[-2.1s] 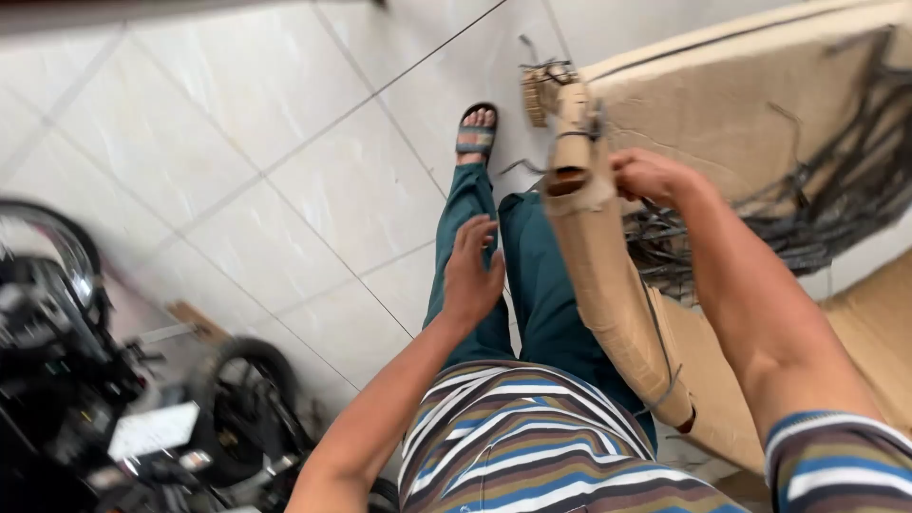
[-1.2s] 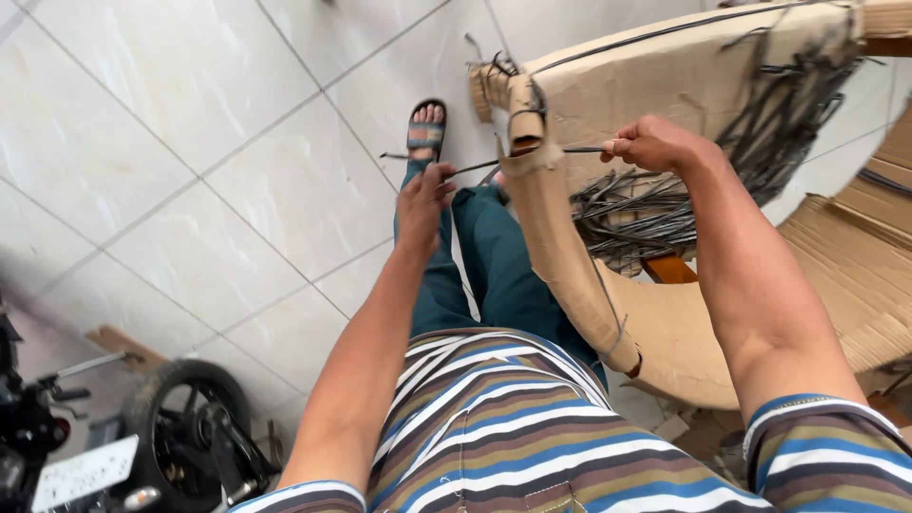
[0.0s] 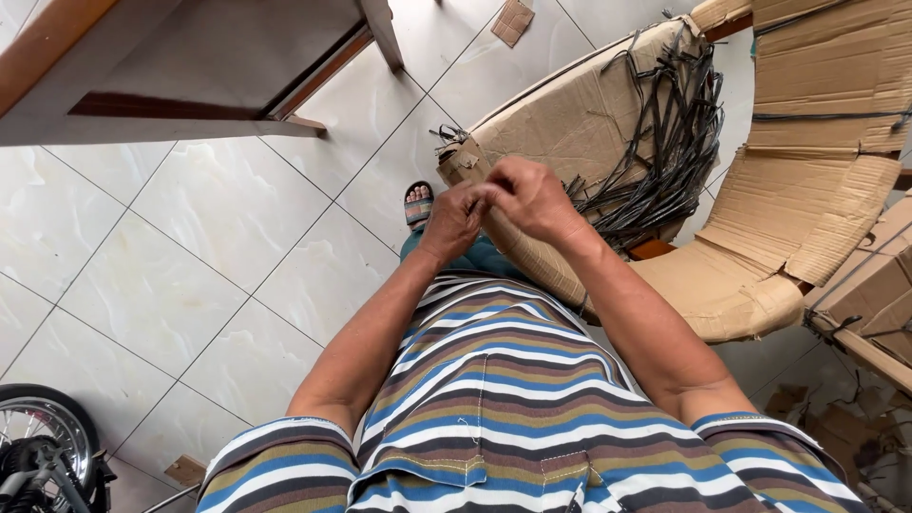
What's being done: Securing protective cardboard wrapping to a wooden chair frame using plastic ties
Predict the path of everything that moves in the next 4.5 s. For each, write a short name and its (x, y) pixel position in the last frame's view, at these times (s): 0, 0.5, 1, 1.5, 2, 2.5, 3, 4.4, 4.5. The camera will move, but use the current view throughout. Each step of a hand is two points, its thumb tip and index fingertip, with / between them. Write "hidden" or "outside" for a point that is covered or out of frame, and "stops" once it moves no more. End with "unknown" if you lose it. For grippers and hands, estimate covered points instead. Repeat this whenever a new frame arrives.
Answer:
black plastic tie: (484, 187) (484, 183) (468, 186) (465, 187) (477, 204) (471, 194) (491, 186) (475, 168) (474, 168)
left hand: (485, 185)/(501, 190) (472, 170)/(473, 196) (461, 171)/(473, 199) (456, 171)/(466, 198) (481, 208)/(478, 220) (449, 210)/(448, 223) (483, 188)/(483, 181) (471, 194)/(463, 160) (471, 196)/(463, 161)
right hand: (478, 190)/(486, 185) (494, 188)/(498, 186) (465, 205)/(460, 179) (466, 205)/(473, 200) (479, 199)/(476, 202) (500, 177)/(498, 184) (503, 182)/(504, 189) (481, 179)/(483, 179) (480, 179)/(480, 177)

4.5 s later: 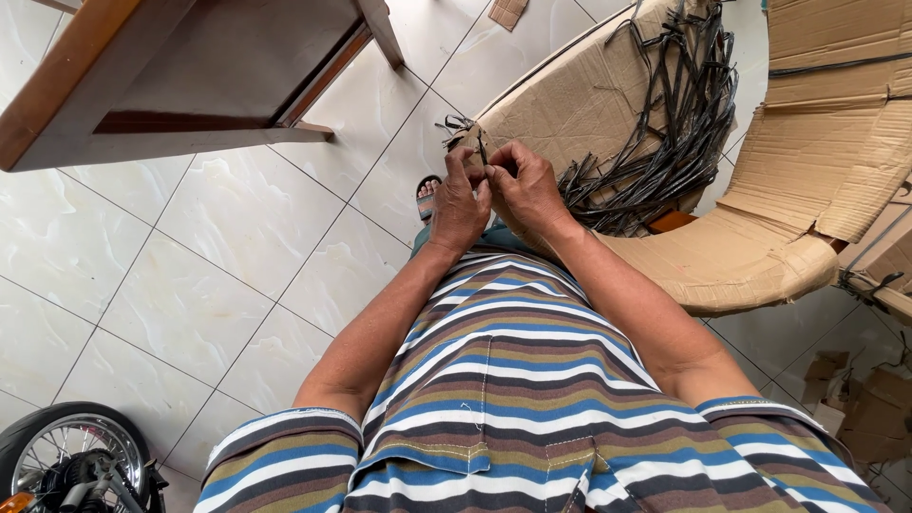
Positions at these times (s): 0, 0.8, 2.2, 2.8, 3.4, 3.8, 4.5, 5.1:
black plastic tie: (483, 157) (478, 169) (491, 178) (492, 166) stops
left hand: (482, 185)/(472, 150) (476, 185)/(475, 153) (478, 192)/(477, 194) (542, 210)/(538, 200) (531, 238)/(537, 227) (531, 239)/(547, 226) (557, 223)/(560, 210) (558, 229)/(557, 220)
right hand: (490, 166)/(490, 165) (488, 181)/(486, 178) (504, 163)/(501, 154) (525, 219)/(530, 183) (551, 266)/(561, 239) (603, 198)/(590, 192) (632, 198)/(637, 208) (669, 182)/(669, 183)

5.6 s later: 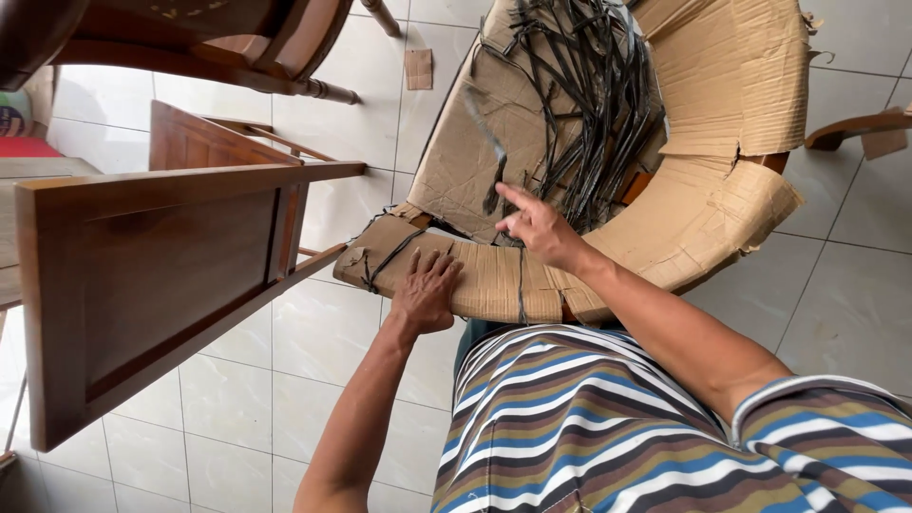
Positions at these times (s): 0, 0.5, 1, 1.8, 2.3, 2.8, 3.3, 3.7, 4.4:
black plastic tie: (497, 168) (477, 196) (444, 259) (409, 338) (462, 297) (476, 203) (454, 230) (452, 229) (399, 273)
left hand: (445, 311)/(463, 269) (456, 232)/(469, 247) (406, 285)/(407, 306) (414, 342)/(421, 338) (429, 324)/(438, 339) (426, 324)/(436, 326) (434, 307)/(439, 310) (438, 311)/(446, 319) (371, 363)/(385, 366)
right hand: (509, 224)/(496, 185) (530, 210)/(509, 163) (483, 225)/(487, 242) (411, 338)/(412, 344) (492, 264)/(496, 269) (491, 191)/(501, 198) (443, 226)/(451, 230) (443, 223)/(451, 226) (413, 242)/(430, 249)

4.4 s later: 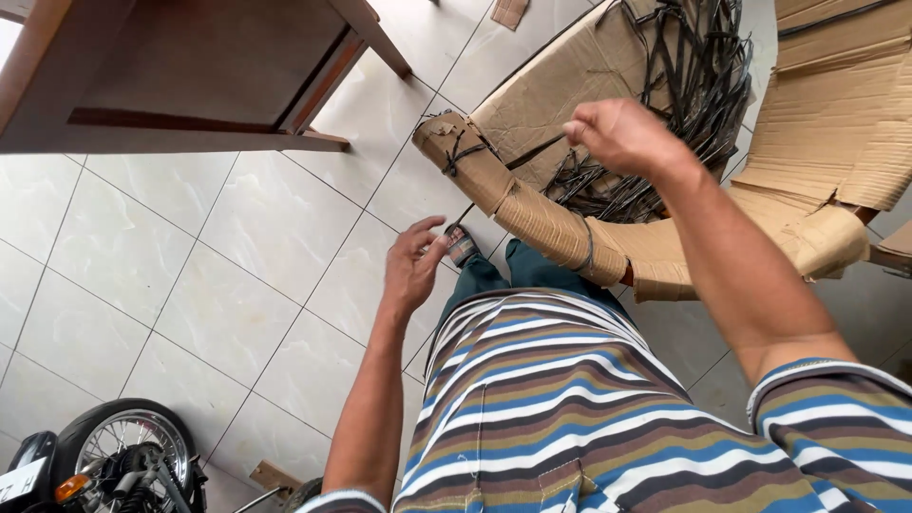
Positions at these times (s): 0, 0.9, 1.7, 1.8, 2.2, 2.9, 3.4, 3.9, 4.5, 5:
black plastic tie: (524, 157) (484, 169) (515, 155) (522, 160) (496, 182) (491, 184) (483, 204) (495, 200) (497, 198) (524, 187)
left hand: (446, 239)/(453, 250) (452, 155)/(476, 167) (499, 193)/(507, 199) (505, 195)/(505, 206) (487, 178)/(488, 204) (479, 176)/(488, 195) (470, 169)/(480, 193) (502, 198)/(499, 217) (481, 221)/(481, 232) (502, 191)/(503, 193)
right hand: (566, 128)/(571, 146) (488, 181)/(478, 194) (502, 194)/(498, 188) (498, 193)/(491, 187) (509, 175)/(505, 175) (498, 197)/(485, 171) (493, 210)/(504, 209) (499, 195)/(497, 202) (516, 174)/(522, 177) (572, 170)/(575, 181)

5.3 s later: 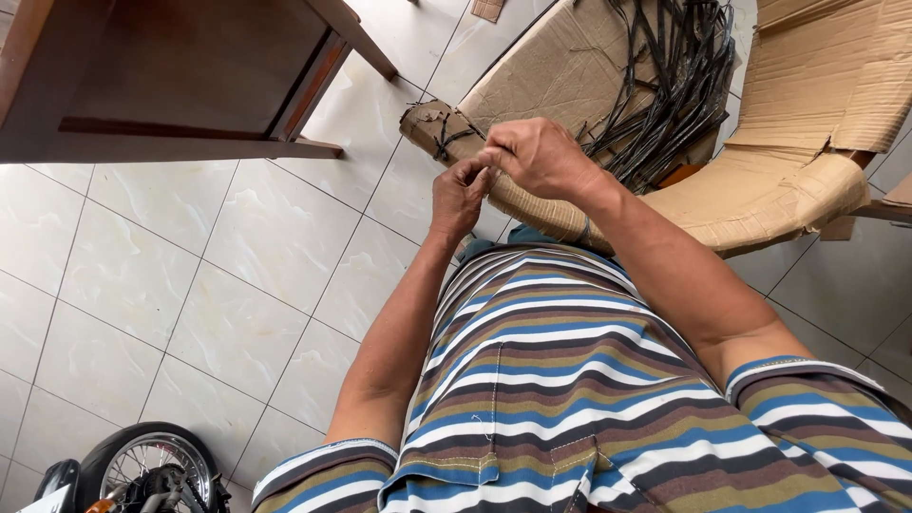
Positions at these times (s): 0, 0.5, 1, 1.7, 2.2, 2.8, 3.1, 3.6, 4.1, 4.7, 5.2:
black plastic tie: (486, 160) (478, 147) (467, 148) (470, 160) (483, 166) (481, 174) (480, 174) (483, 171) (480, 163) stops
left hand: (492, 165)/(494, 165) (487, 161)/(491, 168) (476, 168)/(462, 148) (478, 178)/(464, 141) (476, 177)/(478, 167) (486, 178)/(476, 181) (483, 180)/(476, 181) (478, 189)/(472, 189) (474, 202)/(470, 200) (521, 201)/(528, 194) (556, 149)/(542, 156)
right hand: (486, 153)/(496, 160) (489, 157)/(489, 165) (485, 164)/(485, 165) (486, 173)/(489, 172) (486, 169)/(486, 177) (484, 169)/(484, 176) (484, 170)/(484, 173) (483, 155)/(499, 160) (501, 151)/(508, 155) (524, 197)/(532, 190) (637, 119)/(631, 118)

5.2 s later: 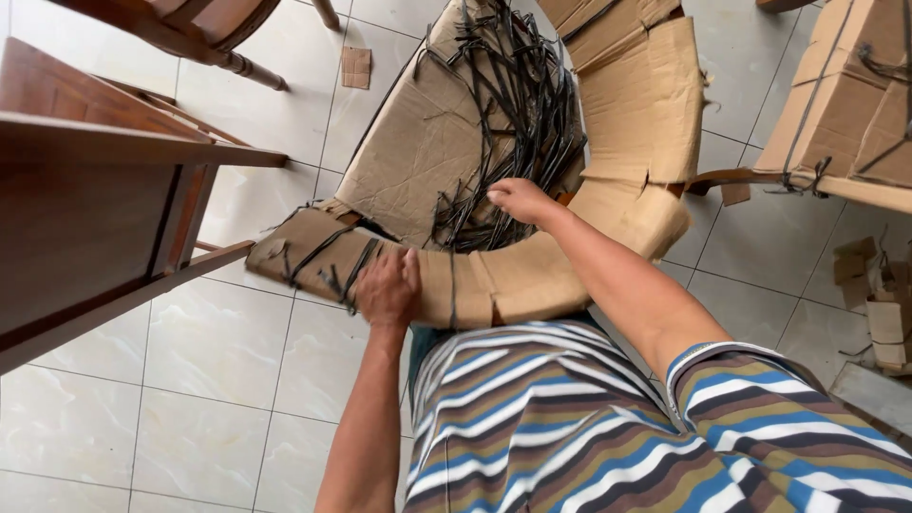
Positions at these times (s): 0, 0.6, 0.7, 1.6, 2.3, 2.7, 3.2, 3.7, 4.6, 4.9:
black plastic tie: hidden (530, 169) (531, 167) (488, 192) (505, 226) (429, 307) (451, 277) (416, 205) (419, 297) (395, 341)
left hand: (414, 252)/(406, 256) (414, 249)/(405, 249) (415, 250)/(406, 250) (436, 269)/(403, 221) (406, 289)/(408, 304) (442, 304)/(440, 310) (415, 316)/(422, 330) (404, 331)/(415, 331) (407, 336)/(418, 345) (392, 416)/(402, 429)
right hand: (490, 194)/(490, 189) (524, 166)/(535, 163) (527, 163)/(538, 161) (529, 179)/(497, 160) (625, 176)/(608, 151) (433, 310)/(423, 316) (486, 232)/(486, 240) (423, 202)/(430, 201) (439, 222)/(454, 222) (435, 216)/(452, 221)

